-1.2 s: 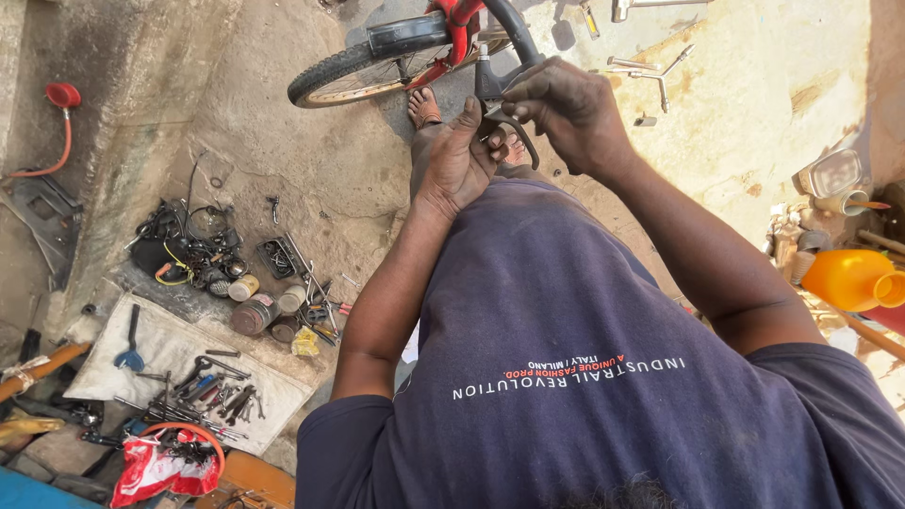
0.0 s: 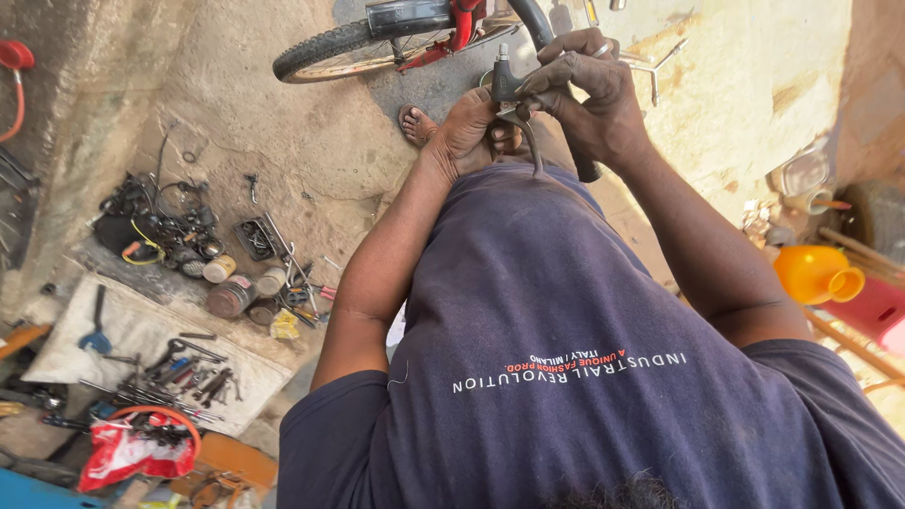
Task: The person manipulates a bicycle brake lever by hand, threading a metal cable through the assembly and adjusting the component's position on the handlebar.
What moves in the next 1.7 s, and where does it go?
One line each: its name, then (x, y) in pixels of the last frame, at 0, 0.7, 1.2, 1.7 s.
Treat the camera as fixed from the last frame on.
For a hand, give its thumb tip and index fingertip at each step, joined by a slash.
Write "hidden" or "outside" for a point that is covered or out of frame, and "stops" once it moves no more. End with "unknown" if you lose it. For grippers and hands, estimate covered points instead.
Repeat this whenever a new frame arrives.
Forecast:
black and silver brake lever: (511, 107) (528, 77) stops
left hand: (508, 92)/(520, 99) (545, 77)/(545, 68) (543, 65)/(541, 50) (543, 68)/(541, 59)
right hand: (527, 106)/(533, 88) (554, 70)/(545, 56) (544, 61)/(549, 40) (544, 61)/(533, 32)

